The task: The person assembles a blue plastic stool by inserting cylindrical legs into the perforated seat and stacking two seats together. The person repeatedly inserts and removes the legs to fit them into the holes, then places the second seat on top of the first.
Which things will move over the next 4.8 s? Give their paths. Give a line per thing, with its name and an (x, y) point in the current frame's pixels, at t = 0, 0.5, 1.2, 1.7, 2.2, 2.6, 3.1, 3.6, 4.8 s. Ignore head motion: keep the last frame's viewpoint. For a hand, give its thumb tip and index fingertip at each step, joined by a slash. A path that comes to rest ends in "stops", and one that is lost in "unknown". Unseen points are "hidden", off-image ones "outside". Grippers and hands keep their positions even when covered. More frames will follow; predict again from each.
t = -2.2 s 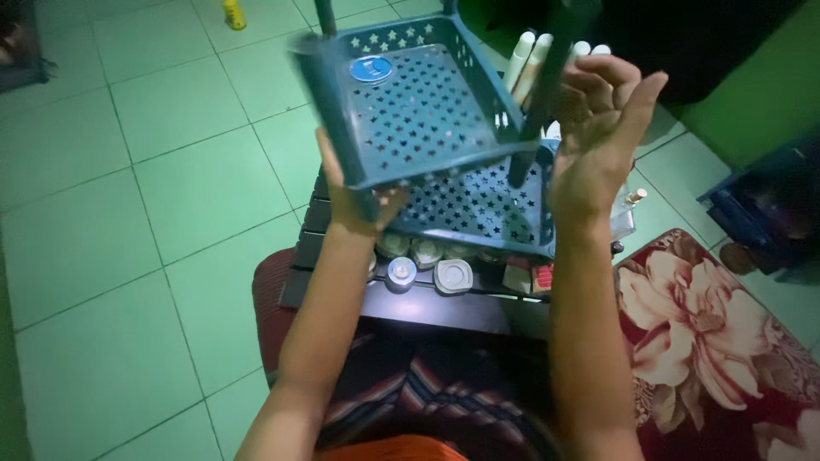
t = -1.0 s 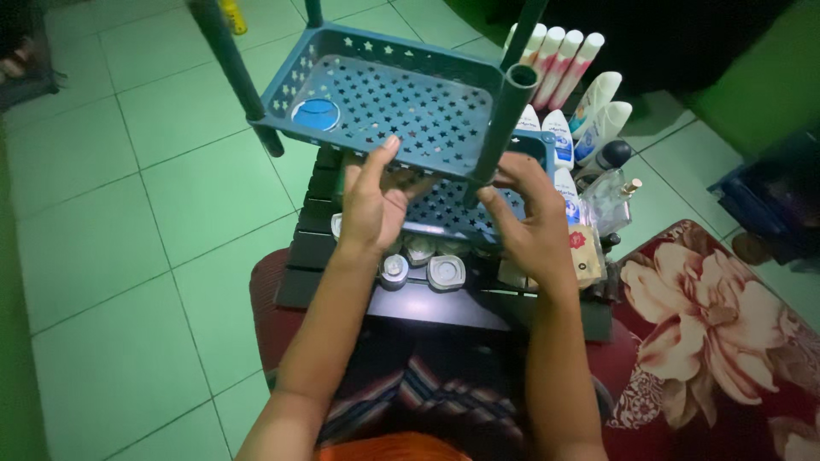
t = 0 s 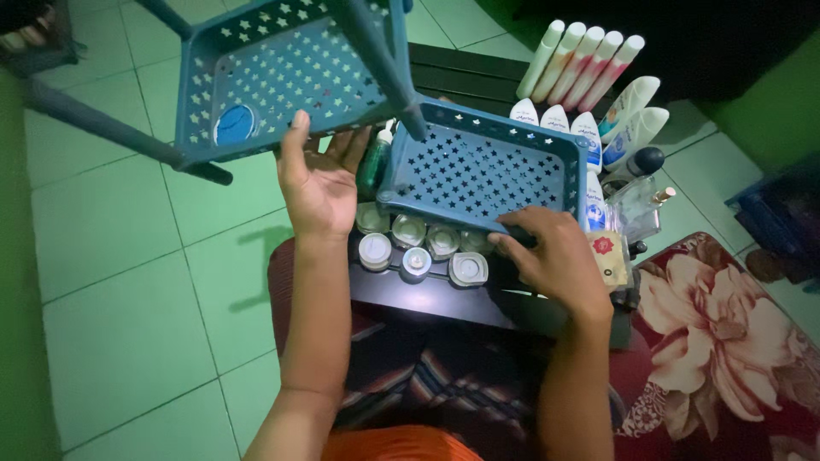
blue perforated tray with legs and sticker: (292, 79) (291, 82) (299, 85) (351, 87) (425, 103) (421, 54) (429, 1) outside (431, 42)
left hand: (299, 122)/(308, 103) (301, 126)/(307, 107) (307, 127)/(316, 111) (367, 138)/(368, 117) (439, 163)/(431, 135) (363, 98)/(388, 89) (328, 98)/(319, 111) outside (369, 59)/(357, 42)
right hand: (494, 238)/(503, 223) (496, 235)/(507, 220) (493, 236)/(503, 220) (496, 225)/(510, 203) (505, 199)/(533, 155) (522, 137)/(535, 112) (532, 65)/(546, 44) (510, 36)/(520, 11) (499, 87)/(498, 74)

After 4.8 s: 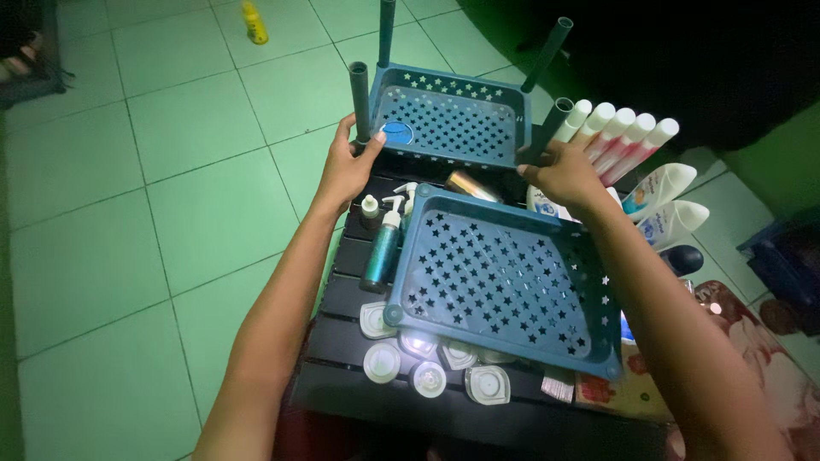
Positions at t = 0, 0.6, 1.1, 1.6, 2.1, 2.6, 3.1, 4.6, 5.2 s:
blue perforated tray with legs and sticker: (450, 122) (451, 129) (448, 139) (449, 143) (454, 143) (454, 145) (455, 155) (572, 424) (572, 424)
blue perforated tray with capped corners: (505, 279) (505, 279) (505, 279) (505, 279) (505, 279) (505, 279) (505, 279) (514, 259) (520, 260)
blue perforated tray with open corner sockets: hidden hidden hidden hidden hidden hidden hidden (460, 339) (481, 341)
left hand: (381, 138)/(367, 117) (380, 140)/(365, 119) (382, 147)/(365, 122) (385, 150)/(366, 123) (385, 155)/(364, 129) (383, 155)/(366, 129) (372, 155)/(349, 127) (390, 284)/(396, 256) (404, 298)/(406, 269)
right hand: (523, 171)/(521, 154) (524, 177)/(522, 164) (524, 184)/(524, 166) (530, 179)/(548, 181) (537, 174)/(557, 182) (537, 177)/(552, 180) (548, 174)/(567, 151) (541, 354)/(540, 329) (566, 347)/(556, 326)

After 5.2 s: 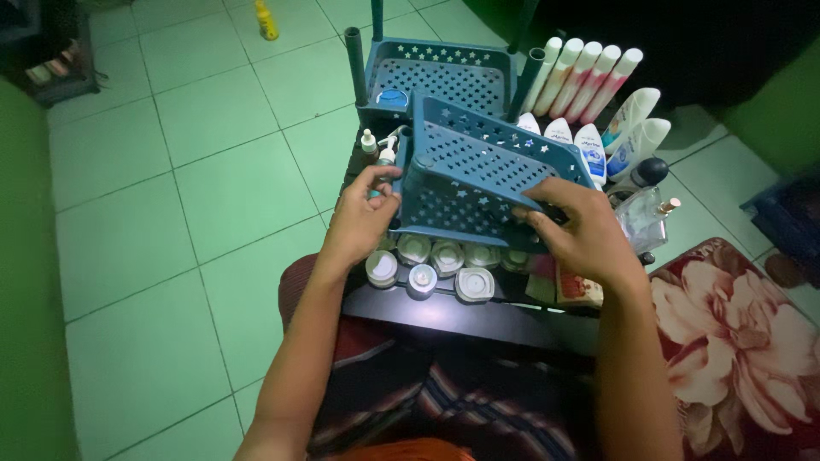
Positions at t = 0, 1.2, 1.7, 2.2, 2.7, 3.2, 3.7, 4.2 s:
blue perforated tray with capped corners: (500, 169) (488, 159) (490, 154) (487, 139) (463, 122) (440, 121) (468, 128) (480, 117)
blue perforated tray with open corner sockets: (461, 220) (443, 229) (452, 230) (438, 213) (398, 180) (378, 178) (418, 172) (424, 160)
left hand: (399, 198)/(400, 175) (387, 182)/(380, 139) (382, 193)/(377, 135) (349, 170)/(385, 151) (436, 210)/(462, 201) (413, 206)/(445, 187) (416, 171)/(452, 161) (459, 210)/(455, 166)
right hand: (529, 214)/(521, 200) (504, 232)/(498, 217) (524, 236)/(519, 213) (499, 220)/(495, 201) (462, 203)/(461, 183) (454, 226)/(451, 183) (548, 244)/(527, 216) (536, 244)/(521, 225)

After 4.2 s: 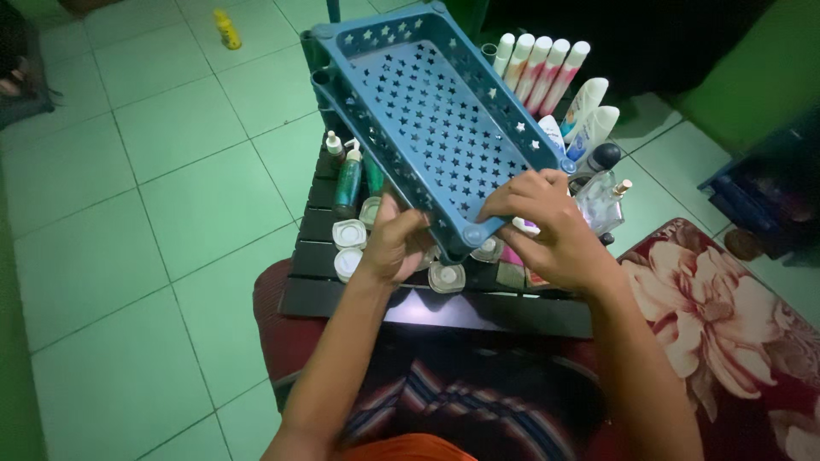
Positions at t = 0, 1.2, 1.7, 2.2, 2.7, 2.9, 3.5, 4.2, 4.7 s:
blue perforated tray with capped corners: (436, 122) (445, 138) (435, 125) (421, 99) (378, 107) (379, 105) (377, 104) (394, 97) (411, 115)
blue perforated tray with open corner sockets: (384, 166) (393, 186) (395, 242) (379, 228) (362, 214) (355, 208) (348, 208) (373, 210) hidden
left hand: (423, 212)/(417, 170) (424, 209)/(425, 175) (371, 186)/(390, 165) (311, 214)/(363, 170) (418, 230)/(405, 189) (422, 221)/(417, 193) (412, 217)/(412, 199) (336, 206)/(375, 180) (317, 125)/(383, 92)
right hand: (496, 239)/(480, 221) (496, 237)/(474, 219) (528, 215)/(528, 187) (500, 198)/(504, 187) (446, 214)/(451, 201) (449, 205)/(455, 190) (451, 197)/(460, 191) (495, 167)/(500, 173) (506, 199)/(503, 188)

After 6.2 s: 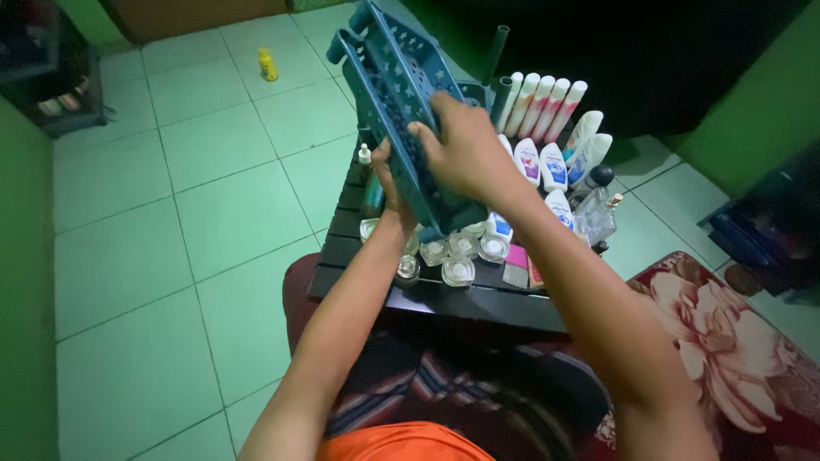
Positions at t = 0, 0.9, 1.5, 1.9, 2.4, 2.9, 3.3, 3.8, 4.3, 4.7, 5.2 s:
blue perforated tray with legs and sticker: (471, 95) (471, 95) (471, 95) (471, 95) (471, 95) (471, 95) (471, 95) (471, 95) (425, 85) (423, 59) (423, 59)
blue perforated tray with capped corners: (429, 92) (422, 97) (478, 86) (510, 125) (465, 170) (458, 168) stops
blue perforated tray with open corner sockets: (391, 128) (393, 145) (386, 147) (324, 153) (294, 164) (351, 153) (442, 135) (544, 90) (603, 97) (564, 108) (491, 104)
blue cylindrical leg: hidden hidden (427, 199) (373, 210) (346, 220) (393, 217) (480, 192) (565, 148) (612, 157) (581, 170) (504, 167)
blue cylindrical leg: hidden hidden (420, 186) (365, 197) (337, 207) (386, 201) (473, 177) (559, 130) (610, 140) (578, 154) (502, 151)
blue cylindrical leg: hidden hidden (411, 172) (356, 180) (328, 190) (377, 182) (464, 157) (553, 110) (604, 120) (572, 135) (499, 132)
blue cylindrical leg: hidden hidden (402, 161) (349, 167) (321, 176) (371, 167) (455, 144) (548, 93) (602, 105) (566, 120) (497, 117)
left hand: (383, 136)/(413, 119) (386, 145)/(421, 130) (373, 136)/(418, 125) (300, 157)/(352, 139) (280, 161)/(334, 142) (312, 167)/(369, 151) (393, 133)/(442, 131) (326, 110)/(333, 105) (350, 140)/(357, 126) (335, 115)/(327, 105) (411, 149)/(432, 145)
right hand: (417, 125)/(432, 118) (412, 128)/(428, 118) (478, 127)/(494, 117) (508, 187)/(522, 180) (471, 233)/(472, 229) (460, 246)/(473, 208) (546, 172)/(517, 160) (635, 144)/(610, 126) (682, 166)/(652, 152) (650, 169)/(622, 155) (565, 169)/(554, 148)

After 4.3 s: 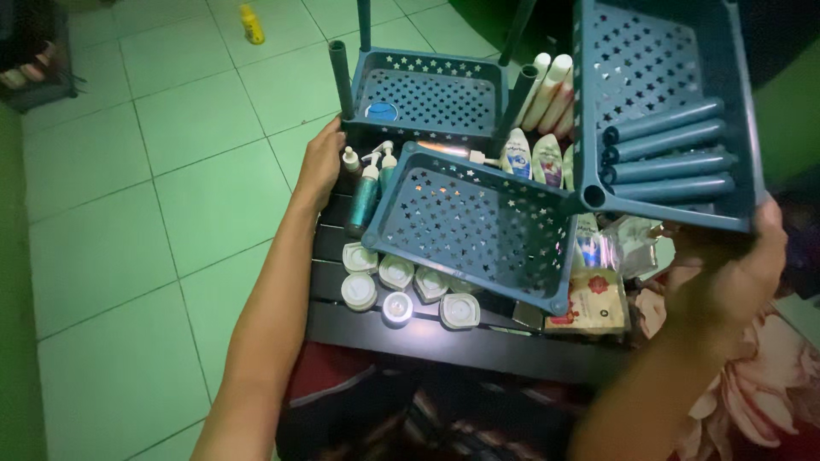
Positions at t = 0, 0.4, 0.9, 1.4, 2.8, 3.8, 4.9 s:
blue perforated tray with open corner sockets: (666, 109) (609, 121) (516, 120) (458, 133) (376, 113) (382, 113) (331, 112)
blue cylindrical leg: (669, 190) (626, 204) (528, 204) (484, 217) (466, 172) (649, 102) (579, 189)
blue cylindrical leg: (669, 168) (624, 182) (527, 183) (481, 197) (450, 149) (461, 163) (410, 154)
blue cylindrical leg: (664, 141) (617, 157) (524, 158) (477, 171) (435, 140) (444, 150) (393, 137)
blue cylindrical leg: (662, 120) (611, 136) (522, 137) (472, 151) (419, 124) (429, 137) (370, 126)
left hand: (338, 140)/(347, 120) (316, 114)/(307, 99) (406, 182)/(435, 169) (414, 205)/(426, 167) (421, 209)/(414, 179) (400, 193)/(405, 161) (335, 180)/(354, 152)
right hand: (770, 215)/(728, 191) (724, 214)/(685, 190) (612, 218)/(597, 183) (580, 222)/(553, 189) (468, 155)/(498, 163) (705, 94)/(675, 100) (633, 141)/(570, 176)

